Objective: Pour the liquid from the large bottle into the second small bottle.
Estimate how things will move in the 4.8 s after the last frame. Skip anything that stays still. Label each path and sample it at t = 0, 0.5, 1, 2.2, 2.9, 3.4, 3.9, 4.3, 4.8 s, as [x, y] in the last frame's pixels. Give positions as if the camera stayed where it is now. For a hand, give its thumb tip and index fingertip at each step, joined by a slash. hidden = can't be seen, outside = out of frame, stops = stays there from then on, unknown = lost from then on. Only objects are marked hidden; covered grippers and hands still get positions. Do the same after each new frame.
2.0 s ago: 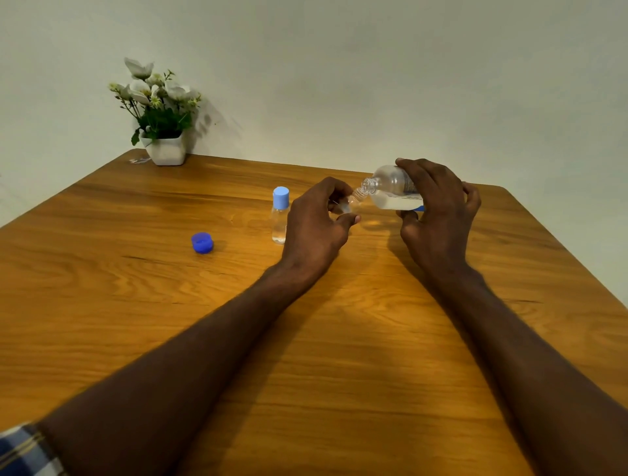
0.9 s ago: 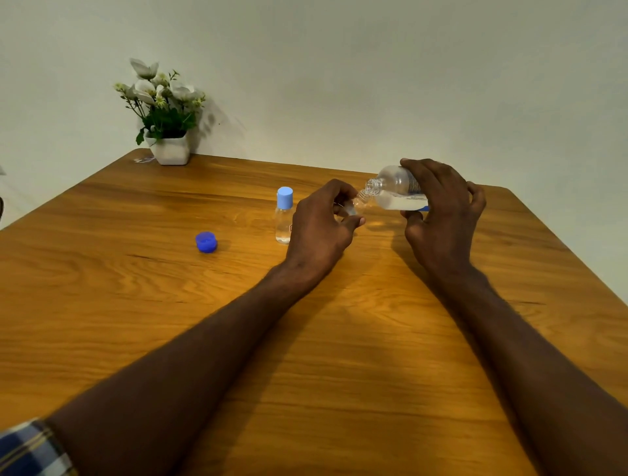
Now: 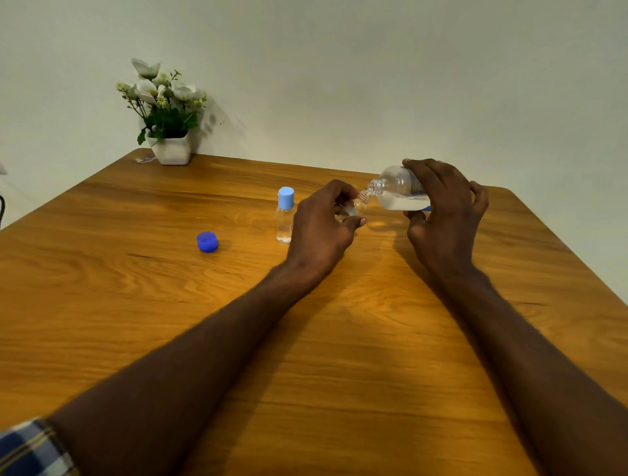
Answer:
right hand: [414, 218]/[413, 162] [412, 217]/[413, 161] [415, 217]/[414, 161] [415, 218]/[413, 161] [415, 218]/[412, 162] [412, 218]/[410, 163] [380, 213]/[412, 165] [383, 204]/[420, 167] [427, 192]/[451, 164]

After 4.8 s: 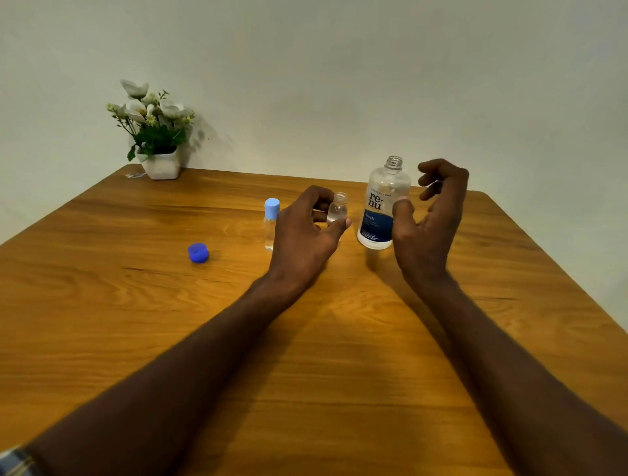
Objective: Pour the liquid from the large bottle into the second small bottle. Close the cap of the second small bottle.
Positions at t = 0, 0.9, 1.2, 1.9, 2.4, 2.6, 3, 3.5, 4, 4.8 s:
small clear bottle: [337, 213] [281, 252] [291, 252] [314, 245] stops
light blue bottle cap: hidden [319, 235] [331, 211] [322, 207] [321, 211] [318, 216] stops
left hand: [349, 217]/[337, 198] [294, 255]/[281, 234] [300, 256]/[290, 235] [322, 249]/[314, 229] [327, 256]/[320, 237] [324, 252]/[320, 239] stops
right hand: [401, 200]/[421, 173] [308, 239]/[308, 234] [322, 214]/[330, 203] [326, 211]/[327, 196] [329, 213]/[323, 201] [325, 218]/[323, 204] [325, 217]/[325, 194] [325, 218]/[324, 202] [320, 225]/[325, 204] [316, 227]/[320, 212]

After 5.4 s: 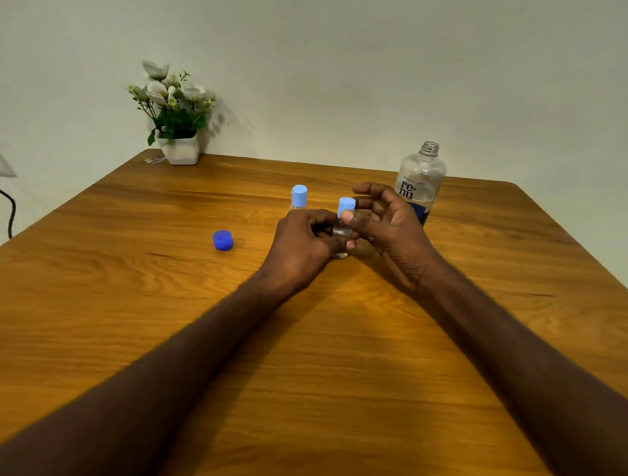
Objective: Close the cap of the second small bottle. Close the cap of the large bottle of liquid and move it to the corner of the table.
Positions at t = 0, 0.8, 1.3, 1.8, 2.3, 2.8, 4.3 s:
dark blue bottle cap: [223, 240] [223, 240] [223, 240] [223, 240] [223, 240] hidden [439, 141]
small clear bottle: [341, 234] [343, 236] [342, 232] [342, 229] [337, 226] [329, 223] [322, 224]
light blue bottle cap: [346, 206] [349, 210] [348, 206] [344, 207] [339, 207] [332, 199] [331, 200]
left hand: [348, 242]/[349, 226] [344, 246]/[350, 229] [344, 241]/[347, 220] [337, 239]/[334, 220] [324, 238]/[329, 227] [245, 228]/[238, 204] [437, 150]/[439, 134]
right hand: [347, 214]/[353, 192] [344, 219]/[341, 203] [342, 216]/[346, 199] [334, 221]/[343, 198] [329, 230]/[337, 205] [328, 237]/[338, 206] [396, 203]/[438, 157]

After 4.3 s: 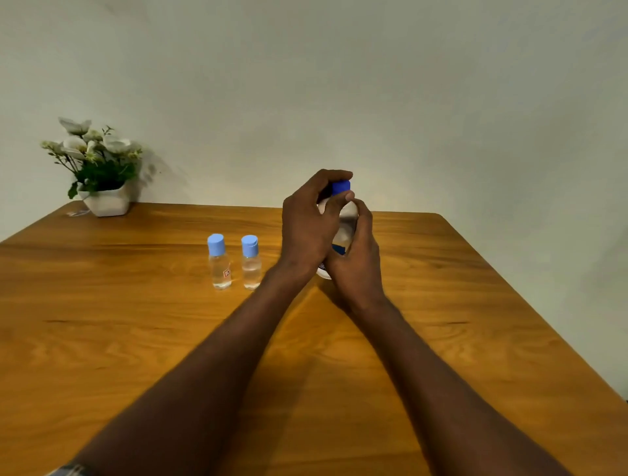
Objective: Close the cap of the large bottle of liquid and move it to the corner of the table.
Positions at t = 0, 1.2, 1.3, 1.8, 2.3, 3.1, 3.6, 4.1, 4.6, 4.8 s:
large clear Renu bottle: [341, 231] [339, 234] [339, 233] [335, 234] [318, 223] [200, 190] [170, 183] stops
dark blue bottle cap: [341, 186] [341, 186] [342, 186] [340, 187] [319, 179] [184, 150] [148, 143] stops
left hand: [344, 193]/[344, 179] [339, 197]/[348, 179] [341, 197]/[347, 178] [308, 178]/[288, 152] [159, 252]/[151, 249] [144, 238]/[141, 228] [131, 237]/[129, 232] [133, 236]/[129, 233] [135, 237]/[128, 235] [132, 246]/[127, 246]
right hand: [317, 243]/[350, 198] [317, 242]/[349, 200] [318, 242]/[351, 201] [316, 241]/[350, 210] [301, 231]/[325, 207] [181, 203]/[204, 183] [147, 195]/[175, 178] [153, 196]/[182, 185] [158, 219]/[186, 204] [154, 238]/[165, 227]

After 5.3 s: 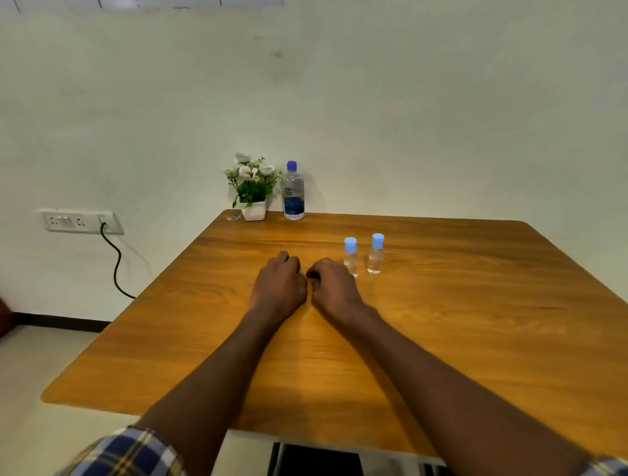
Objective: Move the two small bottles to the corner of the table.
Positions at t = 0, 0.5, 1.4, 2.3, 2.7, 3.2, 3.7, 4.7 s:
small clear bottle: [350, 261] [350, 261] [350, 261] [350, 261] [350, 261] [350, 261] [350, 261] [375, 255]
small clear bottle: [375, 258] [375, 258] [424, 263] [506, 220] [499, 210] [494, 210] stops
light blue bottle cap: [378, 240] [378, 240] [429, 247] [510, 207] [504, 197] [498, 198] stops
left hand: [301, 272]/[296, 274] [314, 283]/[314, 262] [401, 276]/[413, 273] [470, 236]/[457, 226] [471, 235]/[459, 224] [471, 235]/[459, 224] [469, 240]/[459, 239] [357, 276]/[341, 267]
right hand: [313, 279]/[308, 274] [352, 273]/[375, 264] [412, 264]/[433, 253] [501, 218]/[513, 212] [494, 214]/[503, 216] [484, 215]/[501, 218] [483, 240]/[492, 236] [362, 263]/[382, 237]

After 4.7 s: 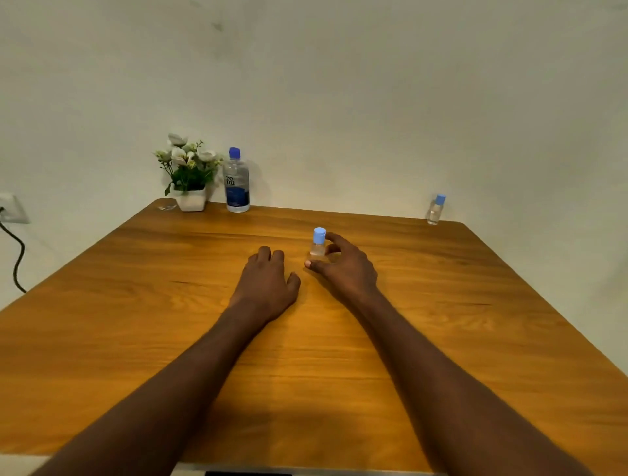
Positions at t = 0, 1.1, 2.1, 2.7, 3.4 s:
small clear bottle: [318, 250] [421, 219] [425, 210] stops
left hand: [297, 272]/[281, 262] [378, 231]/[366, 223] stops
right hand: [303, 258]/[326, 232] [409, 225]/[426, 229] [422, 221]/[436, 224] [424, 220]/[433, 222] [422, 221]/[430, 222]

